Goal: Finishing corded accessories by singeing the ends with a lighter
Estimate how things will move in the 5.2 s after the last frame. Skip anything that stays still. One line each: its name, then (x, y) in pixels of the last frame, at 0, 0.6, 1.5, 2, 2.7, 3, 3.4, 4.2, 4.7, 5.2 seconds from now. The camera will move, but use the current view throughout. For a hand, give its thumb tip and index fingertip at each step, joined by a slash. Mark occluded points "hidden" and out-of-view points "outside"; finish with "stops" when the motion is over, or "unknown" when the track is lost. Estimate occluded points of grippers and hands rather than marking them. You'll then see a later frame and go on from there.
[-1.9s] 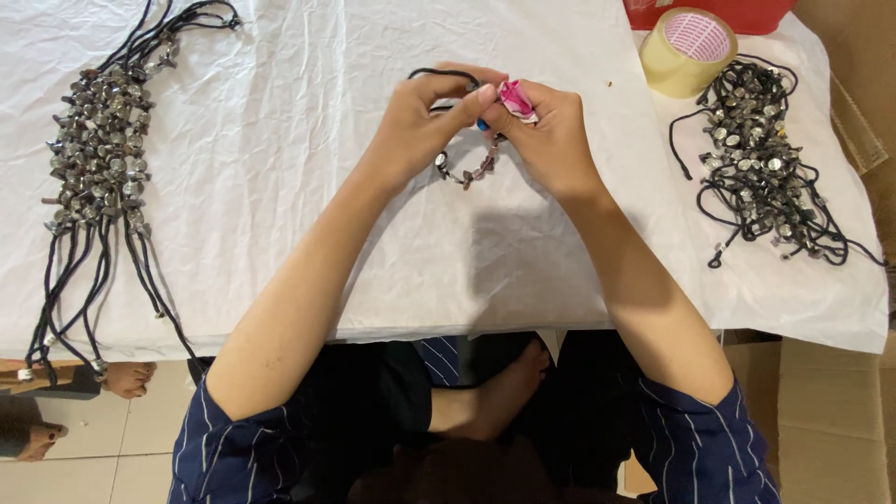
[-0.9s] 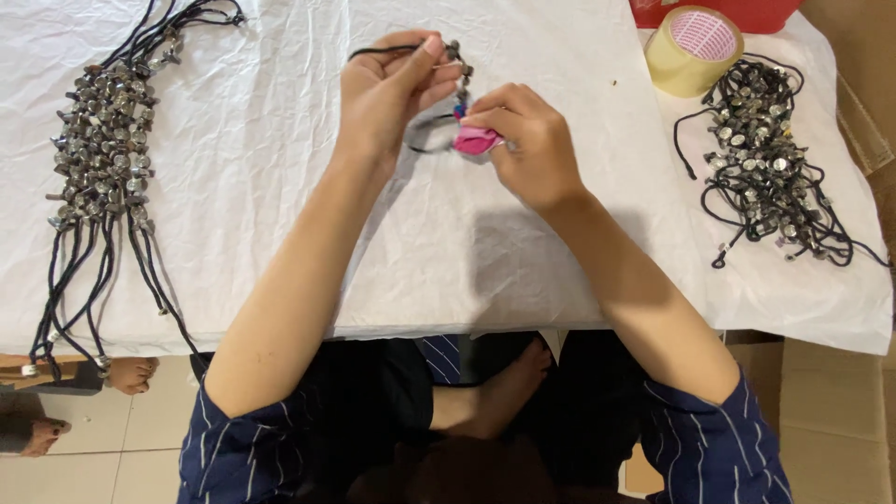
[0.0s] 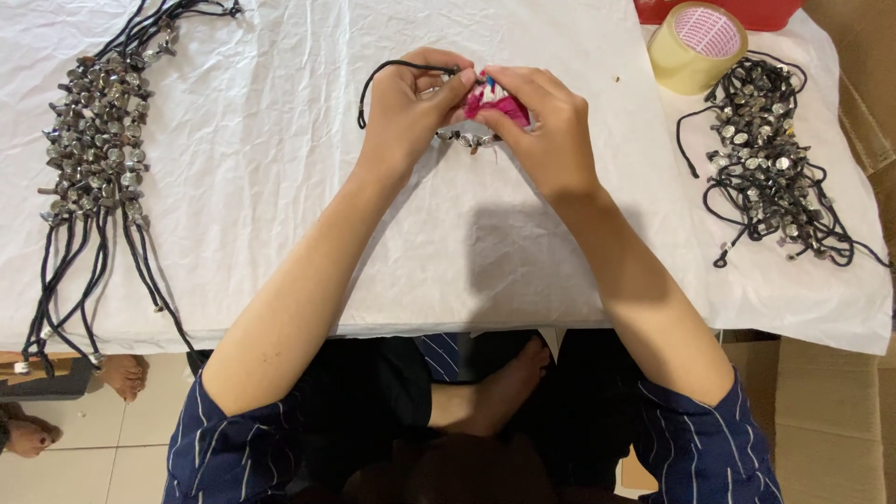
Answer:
black cord bracelet with silver beads: (476, 133) (487, 131) (489, 110) (493, 124) (436, 79) (487, 91) (491, 105) (478, 107) (518, 111) (489, 113)
small pink and blue patterned cloth: (494, 102) (489, 104) (543, 56) (497, 104) (534, 62) (504, 104) (516, 100) (492, 93) (524, 78) (499, 98)
left hand: (475, 74)/(471, 74) (479, 77)/(476, 76) (471, 50)/(465, 54) (471, 57)/(467, 58) (435, 24)/(429, 23) (473, 48)/(472, 48) (494, 78)/(479, 35) (488, 72)/(467, 63) (485, 83)/(478, 52) (491, 79)/(490, 52)
right hand: (482, 109)/(485, 69) (491, 107)/(488, 116) (546, 53)/(533, 32) (486, 102)/(475, 96) (529, 59)/(519, 41) (472, 113)/(478, 81) (484, 105)/(485, 88) (480, 106)/(475, 77) (521, 62)/(506, 108) (487, 99)/(484, 101)

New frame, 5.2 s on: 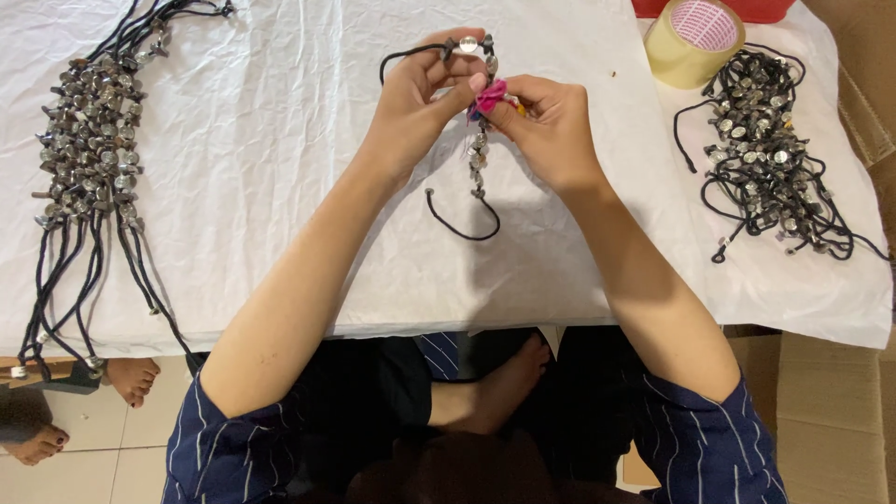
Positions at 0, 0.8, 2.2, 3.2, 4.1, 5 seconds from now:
black cord bracelet with silver beads: (482, 112) (468, 81) (460, 84) (479, 97) (458, 67) (473, 93)
small pink and blue patterned cloth: (491, 97) (484, 91) (483, 97) (488, 93) (550, 54) (511, 68)
left hand: (482, 78)/(481, 51) (458, 53)/(453, 30) (476, 73)/(465, 70) (479, 72)/(471, 71) (442, 39)/(432, 43) (473, 66)/(478, 83)
right hand: (479, 97)/(476, 100) (478, 94)/(475, 58) (474, 102)/(473, 64) (500, 71)/(497, 113) (548, 55)/outside (510, 71)/(531, 41)

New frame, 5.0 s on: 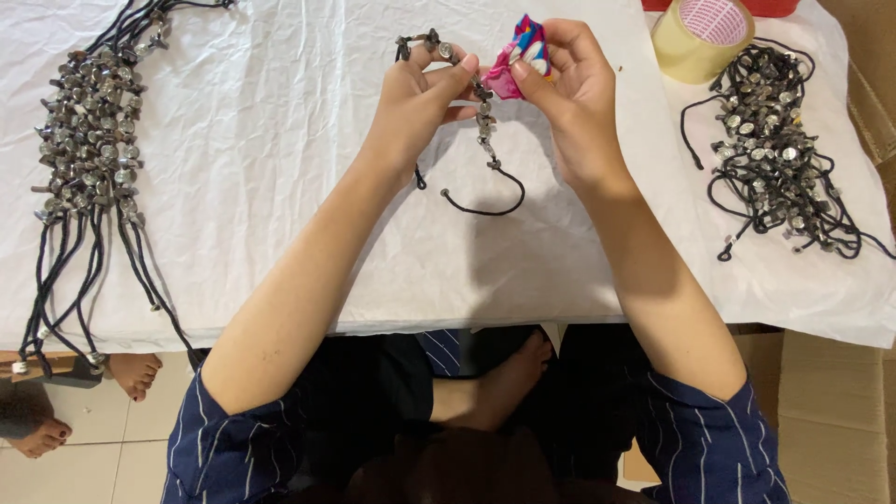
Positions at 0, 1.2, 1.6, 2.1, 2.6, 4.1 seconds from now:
black cord bracelet with silver beads: (477, 87) (436, 85) (426, 77) (436, 83) (438, 84) (430, 74)
small pink and blue patterned cloth: (517, 62) (503, 76) (531, 60) (525, 55) (517, 76) (504, 40)
left hand: (478, 59)/(482, 77) (482, 67)/(476, 51) (474, 58)/(466, 48) (486, 74)/(480, 63) (488, 72)/(485, 61) (470, 49)/(472, 49)
right hand: (515, 64)/(536, 34) (513, 71)/(499, 52) (536, 61)/(521, 45) (565, 40)/(505, 56) (520, 60)/(514, 87) (477, 80)/(498, 77)

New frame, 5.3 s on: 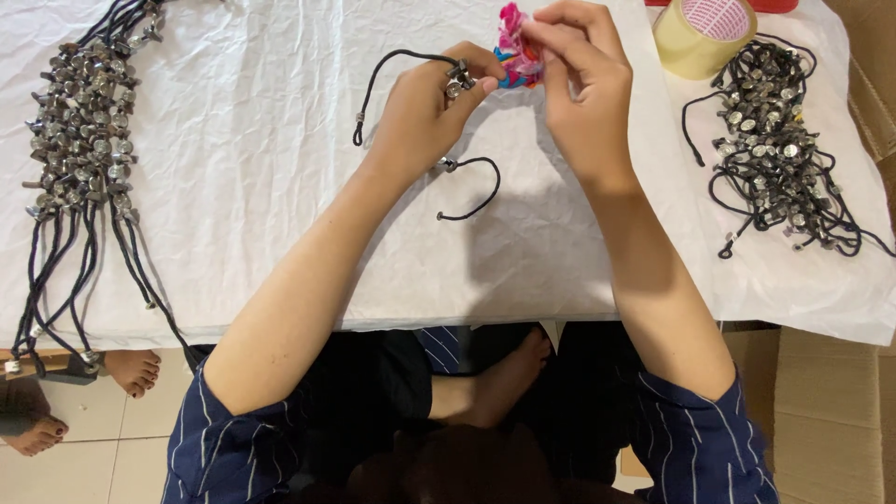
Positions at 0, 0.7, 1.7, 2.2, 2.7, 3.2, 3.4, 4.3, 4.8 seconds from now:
black cord bracelet with silver beads: (456, 87) (462, 90) (445, 87) (433, 73) (436, 81) (416, 78) (417, 78) (434, 78) (479, 74)
small pink and blue patterned cloth: (518, 50) (528, 67) (501, 74) (485, 64) (510, 53) (490, 51) (493, 53) (465, 86) (529, 51)
left hand: (490, 80)/(500, 81) (496, 87)/(506, 87) (504, 85)/(498, 53) (487, 61)/(471, 66) (491, 59)/(496, 54) (465, 36)/(472, 22) (471, 37)/(473, 24) outside (502, 78)/(492, 44)
right hand: (550, 40)/(520, 23) (536, 44)/(539, 40) (508, 59)/(520, 49) (472, 87)/(483, 40) (492, 73)/(502, 32) (512, 60)/(512, 47) (516, 61)/(513, 55) (441, 130)/(458, 59) (491, 69)/(505, 30)

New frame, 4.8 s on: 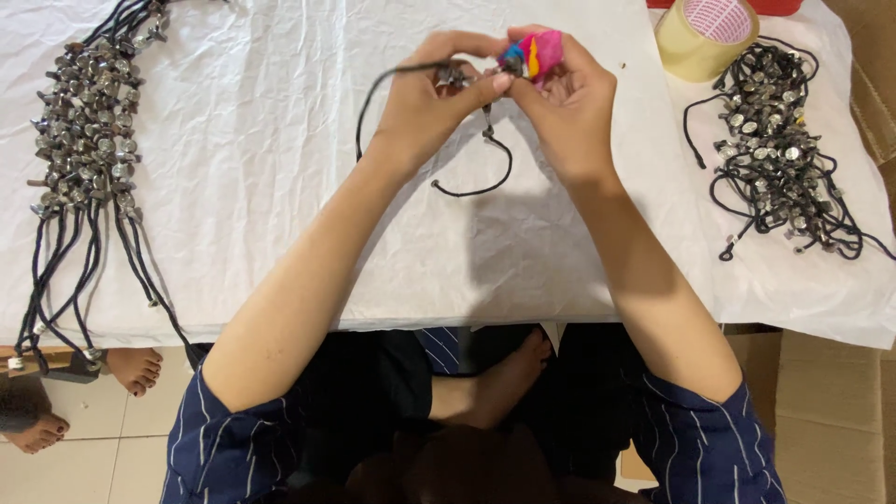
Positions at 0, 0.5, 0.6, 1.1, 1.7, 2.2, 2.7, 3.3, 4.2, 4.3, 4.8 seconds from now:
black cord bracelet with silver beads: (483, 77) (483, 57) (479, 57) (482, 70) (492, 81) (503, 70) (470, 48) (476, 56) (502, 70) (480, 60) (483, 70)
small pink and blue patterned cloth: (533, 55) (550, 37) (549, 39) (501, 52) (520, 93) (517, 81) (556, 43) (508, 80) (541, 52) (563, 35) (510, 95)
left hand: (506, 81)/(496, 48) (478, 52)/(481, 49) (477, 54)/(482, 50) (490, 67)/(495, 53) (491, 78)/(500, 71) (499, 75)/(506, 70) (455, 34)/(458, 33) (467, 44)/(466, 39) (498, 72)/(501, 62) (483, 66)/(489, 56) (485, 77)/(494, 63)
right hand: (495, 72)/(509, 33) (542, 40)/(537, 3) (548, 38)/outside (507, 68)/(498, 32) (488, 89)/(488, 92) (537, 39)/(515, 94) (593, 19)/(533, 25) (483, 82)/(481, 80) (548, 29)/(535, 59) (571, 24)/(547, 39) (485, 98)/(479, 86)

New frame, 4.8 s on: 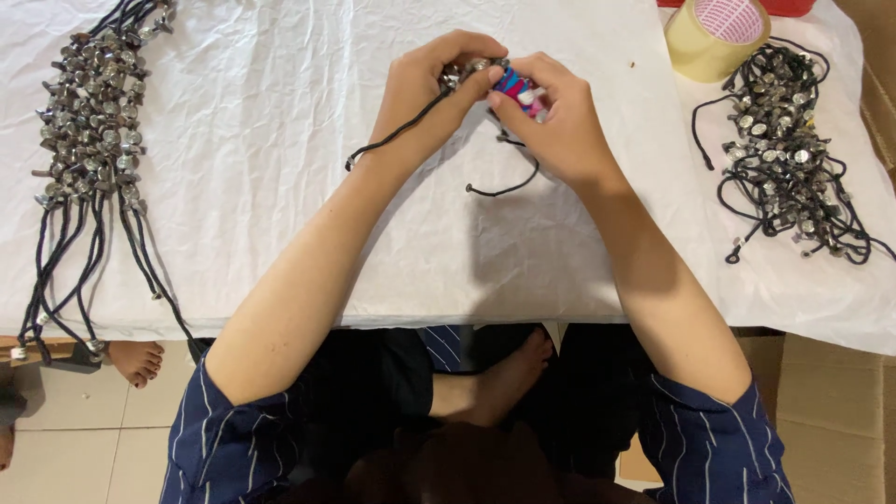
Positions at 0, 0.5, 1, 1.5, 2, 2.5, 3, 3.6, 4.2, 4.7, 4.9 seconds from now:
black cord bracelet with silver beads: (493, 66) (502, 64) (483, 55) (493, 61) (498, 74) (490, 56) (480, 83) (497, 76) (472, 68) (475, 58) (477, 53)
small pink and blue patterned cloth: (519, 91) (520, 81) (556, 55) (530, 80) (518, 92) (547, 43) (509, 102) (535, 62) (493, 75) (508, 74) (513, 69)
left hand: (495, 72)/(505, 58) (502, 69)/(502, 67) (478, 49)/(473, 48) (488, 64)/(485, 49) (502, 92)/(506, 71) (484, 66)/(482, 73) (474, 90)/(479, 95) (516, 90)/(496, 86) (482, 84)/(473, 85) (494, 59)/(491, 64) (494, 52)/(485, 64)
right hand: (495, 94)/(489, 82) (531, 43)/(536, 92) (566, 28)/(539, 45) (502, 74)/(505, 84) (515, 67)/(506, 103) (545, 47)/(521, 35) (491, 100)/(519, 121) (523, 48)/(510, 83) (485, 101)/(486, 44) (495, 70)/(492, 101) (508, 57)/(490, 74)

